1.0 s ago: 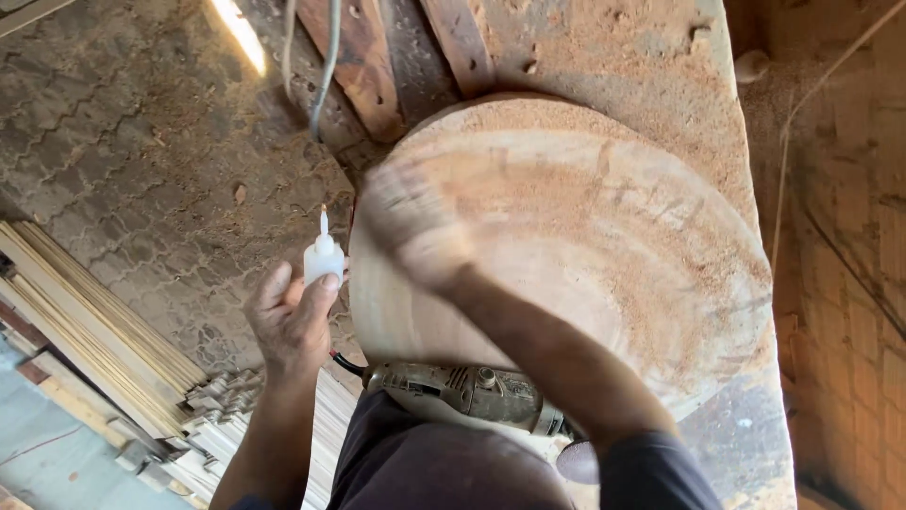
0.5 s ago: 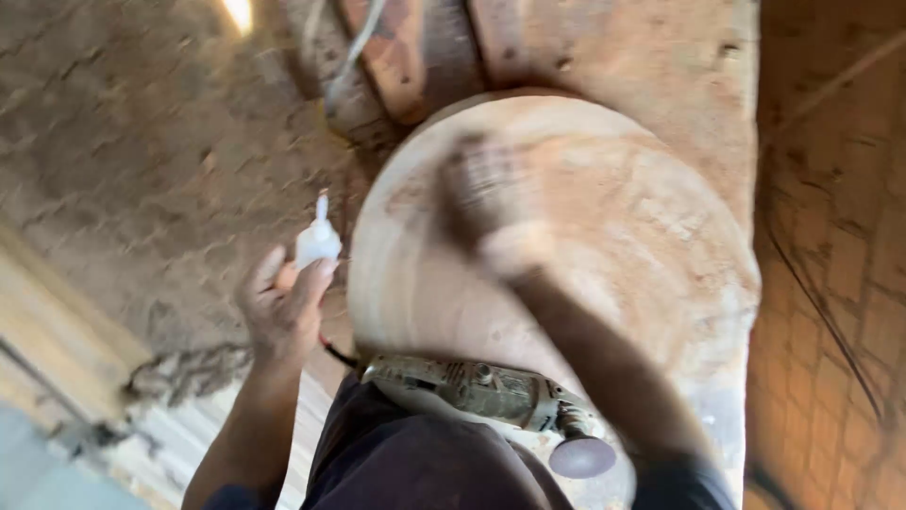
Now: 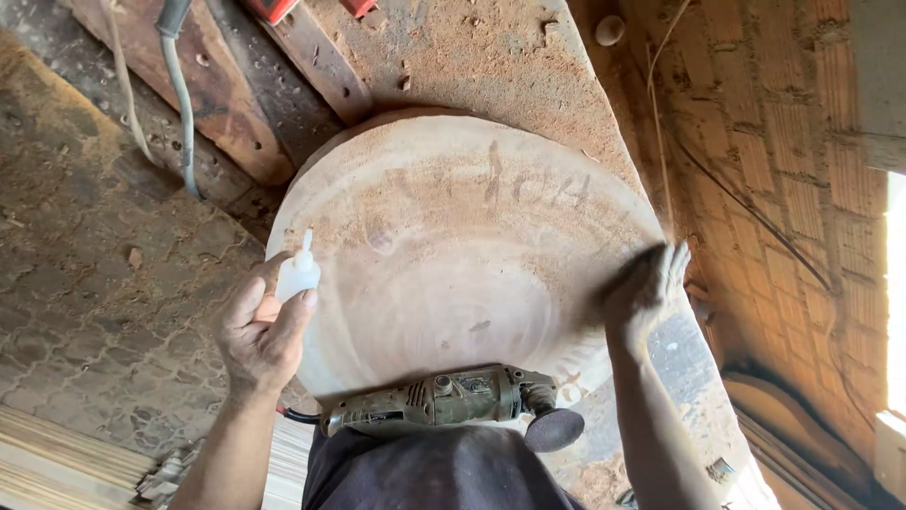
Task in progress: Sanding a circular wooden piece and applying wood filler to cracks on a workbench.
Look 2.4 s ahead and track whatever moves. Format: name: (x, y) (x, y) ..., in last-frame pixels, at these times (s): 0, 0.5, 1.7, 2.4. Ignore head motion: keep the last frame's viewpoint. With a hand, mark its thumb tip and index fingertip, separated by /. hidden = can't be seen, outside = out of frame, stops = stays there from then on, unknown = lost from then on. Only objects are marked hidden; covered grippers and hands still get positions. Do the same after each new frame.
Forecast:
small white glue bottle: (299, 275) (357, 257) (535, 202) (610, 200)
left hand: (312, 293)/(290, 264) (373, 273)/(367, 264) (533, 203)/(524, 208) (608, 208)/(599, 202)
right hand: (638, 255)/(657, 229) (385, 224)/(383, 190) (640, 287)/(671, 264) (602, 259)/(616, 231)

